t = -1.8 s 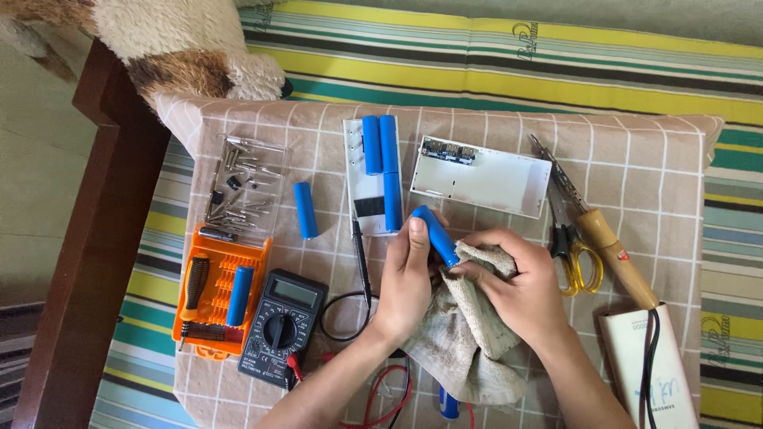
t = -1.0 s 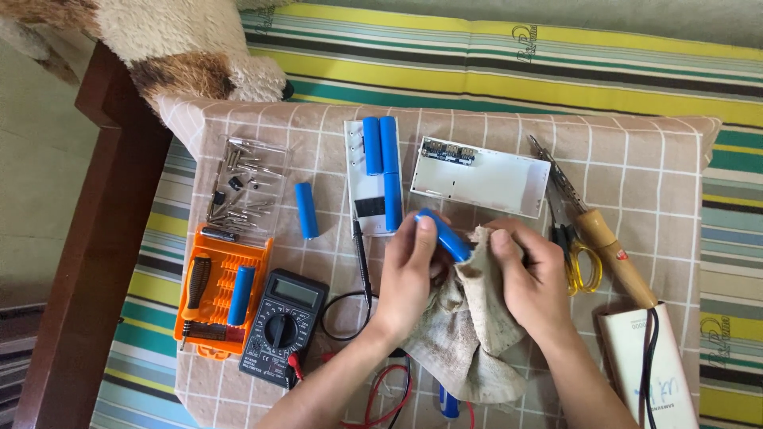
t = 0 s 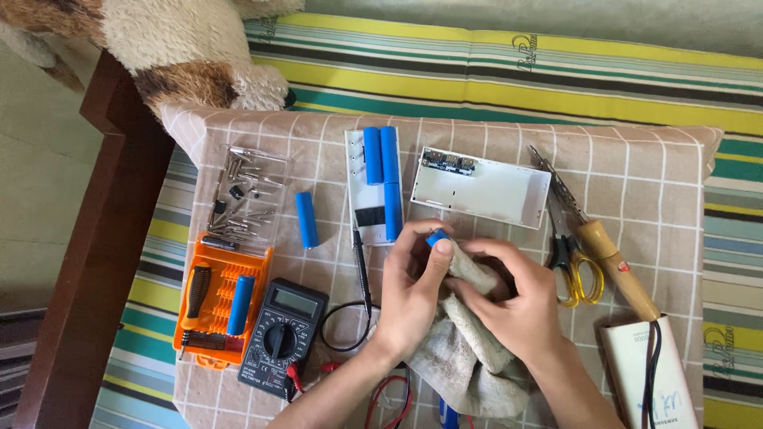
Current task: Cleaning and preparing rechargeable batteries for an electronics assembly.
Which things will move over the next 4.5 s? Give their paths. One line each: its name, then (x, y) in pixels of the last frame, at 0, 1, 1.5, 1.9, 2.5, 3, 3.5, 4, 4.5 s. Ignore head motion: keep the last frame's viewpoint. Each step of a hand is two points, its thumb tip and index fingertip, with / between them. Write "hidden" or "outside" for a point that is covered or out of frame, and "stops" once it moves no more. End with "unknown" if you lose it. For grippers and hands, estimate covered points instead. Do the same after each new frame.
blue cylindrical battery: (448, 247) (465, 258) (459, 252) (443, 241) (460, 254) (465, 255) (482, 256) (462, 253) (461, 254)
left hand: (450, 246)/(451, 232) (475, 267)/(475, 257) (469, 265)/(458, 251) (455, 249)/(455, 248) (476, 272)/(469, 244) (449, 249)/(482, 240) (466, 263)/(489, 241) (457, 254)/(481, 228) (445, 249)/(479, 239)
right hand: (454, 284)/(469, 243) (477, 272)/(459, 247) (472, 268)/(464, 238) (471, 260)/(465, 244) (475, 273)/(452, 243) (473, 277)/(456, 237) (480, 277)/(456, 267) (464, 275)/(474, 237) (463, 266)/(475, 245)

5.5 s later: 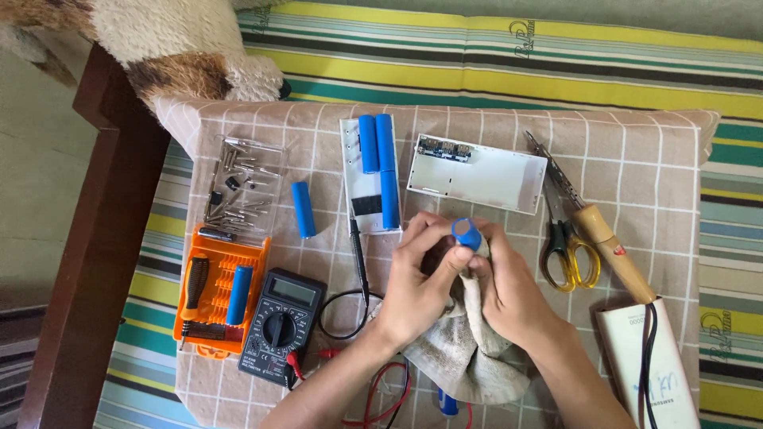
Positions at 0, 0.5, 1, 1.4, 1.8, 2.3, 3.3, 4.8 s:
blue cylindrical battery: (467, 236) (452, 228) (454, 226) (454, 230) (454, 229) (434, 231) (444, 245) (454, 239)
left hand: (474, 248)/(481, 232) (455, 237)/(465, 236) (457, 236)/(468, 226) (452, 235)/(471, 236) (452, 234)/(467, 226) (421, 230)/(456, 232) (430, 229)/(457, 234) (452, 245)/(474, 223)
right hand: (471, 255)/(457, 237) (468, 253)/(453, 217) (471, 247)/(458, 215) (462, 249)/(451, 214) (477, 255)/(460, 227) (480, 238)/(468, 228) (479, 239)/(482, 237) (465, 257)/(446, 226)

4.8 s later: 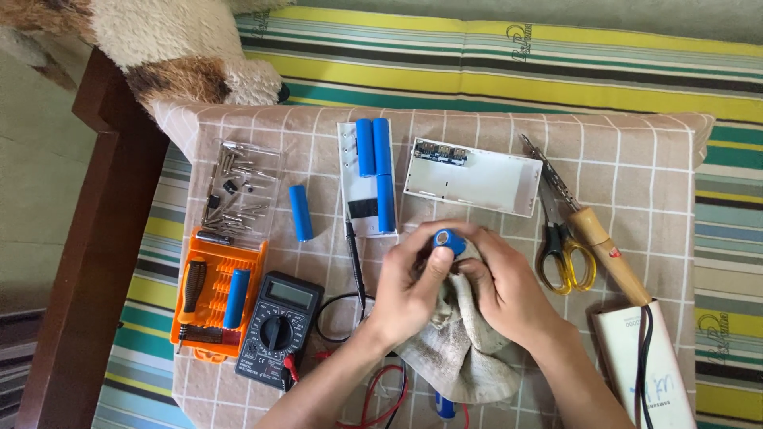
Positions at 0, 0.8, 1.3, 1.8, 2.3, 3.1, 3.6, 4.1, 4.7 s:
blue cylindrical battery: (449, 243) (459, 250) (449, 249) (464, 248) (456, 245) (422, 238) (438, 243) (436, 246) (429, 239)
left hand: (447, 248)/(470, 227) (456, 246)/(476, 214) (438, 231)/(451, 241) (451, 251)/(477, 227) (465, 251)/(471, 238) (392, 218)/(421, 212) (420, 226)/(447, 223) (413, 222)/(444, 224) (401, 218)/(433, 213)
right hand: (461, 260)/(442, 230) (476, 258)/(470, 298) (452, 260)/(455, 243) (472, 264)/(450, 261) (464, 269)/(440, 248) (471, 274)/(464, 281) (440, 287)/(457, 265) (443, 280)/(446, 264) (463, 274)/(472, 291)

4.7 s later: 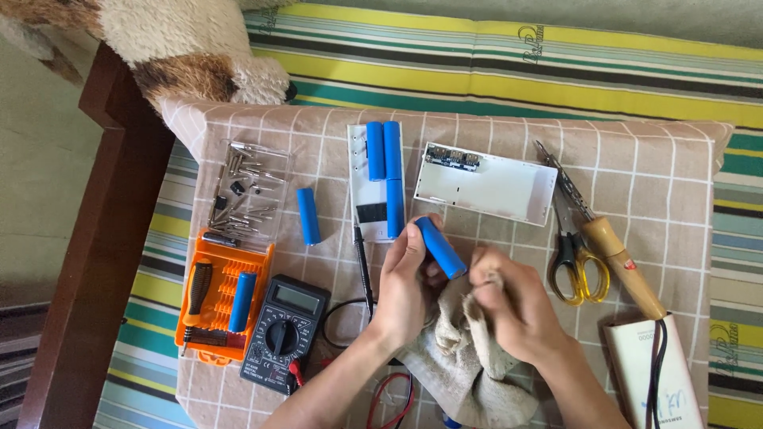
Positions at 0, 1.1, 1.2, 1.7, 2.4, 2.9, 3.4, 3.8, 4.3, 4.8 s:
blue cylindrical battery: (440, 247) (472, 234) (469, 234) (459, 235) (457, 237) (435, 237) (456, 242) stops
stained beige cloth: (469, 354) (468, 341) (468, 340) (470, 337) (470, 339) stops
left hand: (412, 225)/(444, 220) (476, 254)/(488, 223) (474, 252)/(488, 226) (462, 243)/(481, 227) (448, 235)/(473, 242) (417, 224)/(453, 231) (443, 234)/(471, 251) (439, 233)/(468, 246) (437, 233)/(469, 245) (440, 236)/(467, 239)
right hand: (475, 284)/(483, 300) (481, 267)/(482, 240) (479, 269)/(484, 248) (476, 265)/(475, 226) (453, 290)/(476, 261) (452, 287)/(462, 271) (458, 288)/(473, 269) (461, 287)/(472, 269) (461, 286)/(479, 274) (467, 289)/(473, 272)

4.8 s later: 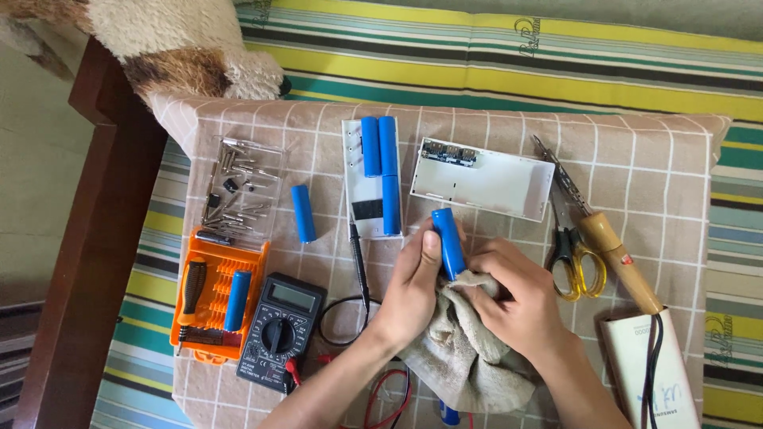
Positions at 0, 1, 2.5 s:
left hand: (436, 235)/(463, 237) (428, 234)/(457, 236) (418, 227)/(455, 235)
right hand: (463, 287)/(470, 270) (477, 278)/(465, 263) (458, 277)/(470, 268)

